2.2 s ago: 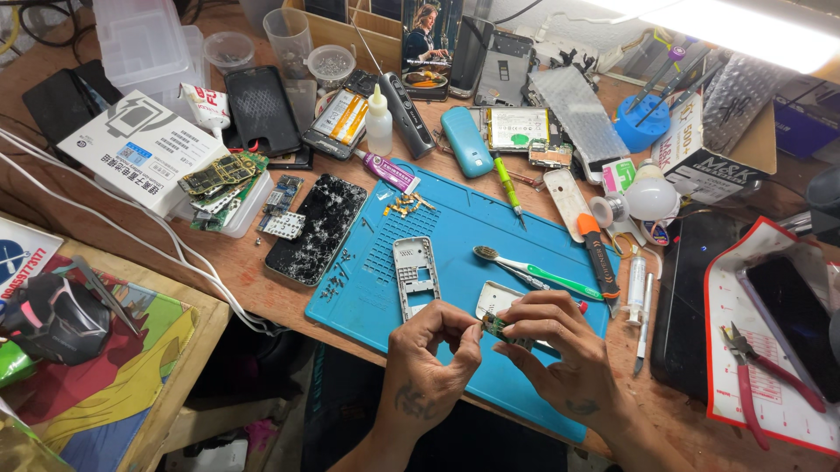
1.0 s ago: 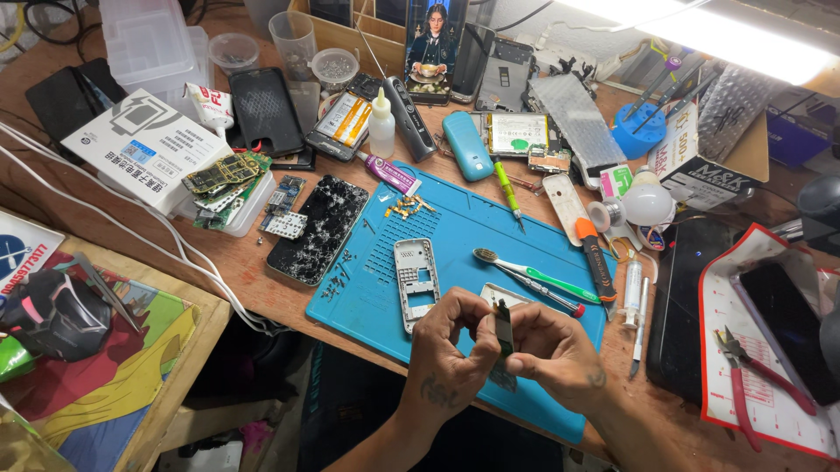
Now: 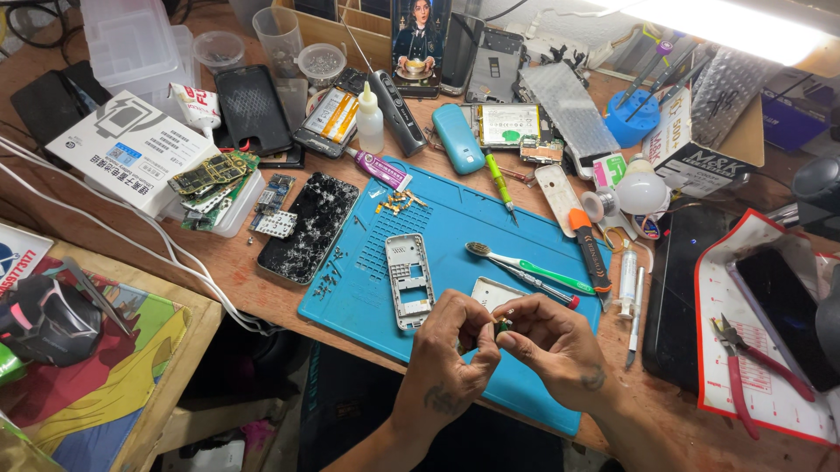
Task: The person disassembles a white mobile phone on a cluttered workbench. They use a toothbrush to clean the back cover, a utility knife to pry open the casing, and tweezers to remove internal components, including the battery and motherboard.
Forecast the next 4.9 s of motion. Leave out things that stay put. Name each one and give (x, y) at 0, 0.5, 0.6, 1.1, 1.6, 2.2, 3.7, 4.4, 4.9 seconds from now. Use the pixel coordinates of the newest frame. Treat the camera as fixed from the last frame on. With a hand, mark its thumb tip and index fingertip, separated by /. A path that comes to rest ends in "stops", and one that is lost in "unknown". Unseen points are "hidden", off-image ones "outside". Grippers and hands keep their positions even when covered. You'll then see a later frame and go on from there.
green phone motherboard with attached screen: (496, 330) (500, 331) (498, 332) (466, 310) (470, 308) (475, 306) (471, 293) (488, 294) (488, 296)
left hand: (495, 332)/(487, 332) (504, 342)/(500, 331) (503, 343)/(501, 335) (502, 341)/(493, 332) (498, 340)/(488, 336) (498, 334)/(488, 331) (503, 323)/(492, 323) (507, 314)/(491, 315) (488, 310)/(485, 312)
right hand: (506, 342)/(498, 317) (515, 347)/(508, 322) (512, 349)/(507, 324) (524, 334)/(518, 331) (521, 341)/(519, 344) (516, 339)/(521, 344) (515, 323)/(509, 309) (522, 317)/(517, 308) (532, 307)/(524, 303)

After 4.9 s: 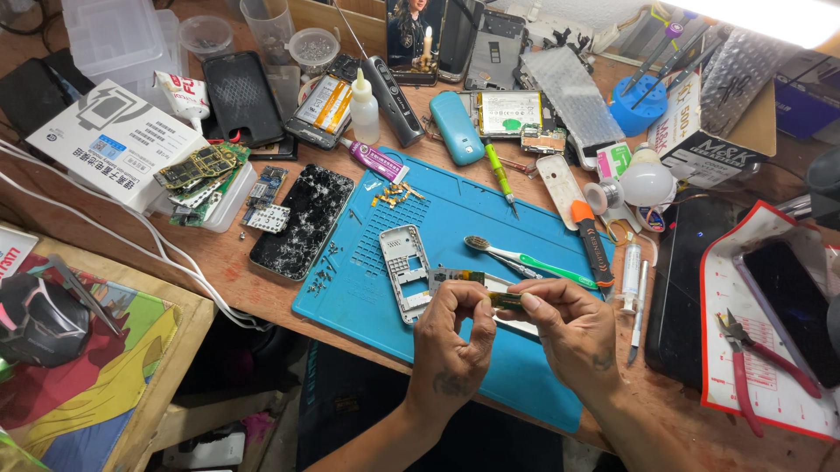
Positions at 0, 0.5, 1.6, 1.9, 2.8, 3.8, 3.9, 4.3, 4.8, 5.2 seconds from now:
green phone motherboard with attached screen: (488, 291) (484, 289) (515, 265) (522, 249) (521, 239) stops
white phone inner frame: (408, 273) (408, 273) (408, 273) (408, 273) (408, 273) (402, 279) (412, 287) (559, 418) (629, 462) hidden
white phone back cover: (514, 309) (514, 309) (514, 309) (514, 309) (481, 323) (378, 293) (388, 301) (555, 431) (638, 470) hidden
left hand: (488, 305)/(485, 306) (474, 305)/(471, 309) (390, 290)/(393, 275) (407, 283)/(408, 277) (390, 288)/(390, 274) (336, 303)/(342, 294) (335, 303)/(340, 293) (326, 304)/(324, 294) (327, 320)/(317, 310) (345, 313)/(339, 301)
right hand: (533, 301)/(524, 297) (536, 294)/(527, 293) (558, 290)/(556, 288) (561, 271)/(567, 265) (493, 311)/(495, 286) (415, 315)/(413, 265) (431, 321)/(425, 273) (576, 443)/(571, 391) outside/(644, 438) (667, 419)/(695, 400)

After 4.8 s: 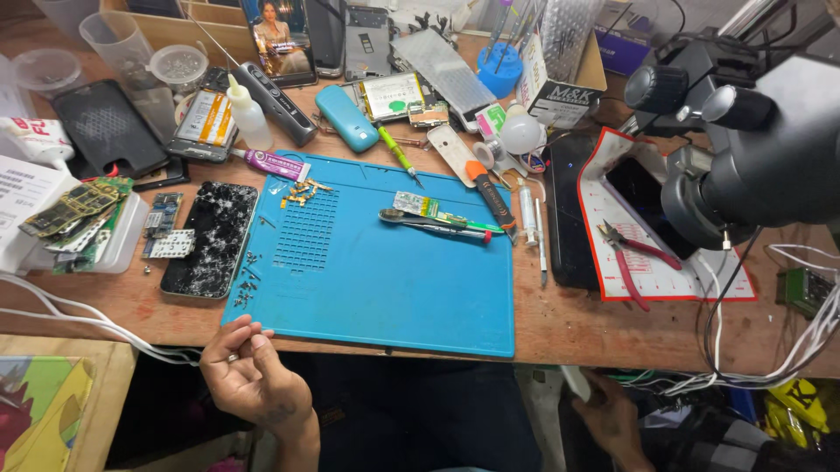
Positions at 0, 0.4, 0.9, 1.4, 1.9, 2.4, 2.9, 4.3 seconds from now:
green phone motherboard with attached screen: (423, 207) (423, 207) (423, 207) (427, 207) (398, 241) (372, 272) (391, 285) (401, 289)
left hand: (258, 338)/(244, 330) (274, 324)/(264, 315) (351, 251)/(346, 232) (372, 265)/(372, 254) (395, 260)/(397, 239) (366, 285)/(367, 267) (368, 307)/(361, 280) (351, 302)/(358, 292)
right hand: (567, 396)/(580, 358) (592, 335)/(608, 312) (559, 395)/(546, 373) (451, 234)/(447, 206) (413, 266)/(419, 248) (404, 329)/(397, 315) (415, 317)/(398, 278) (598, 333)/(587, 319)

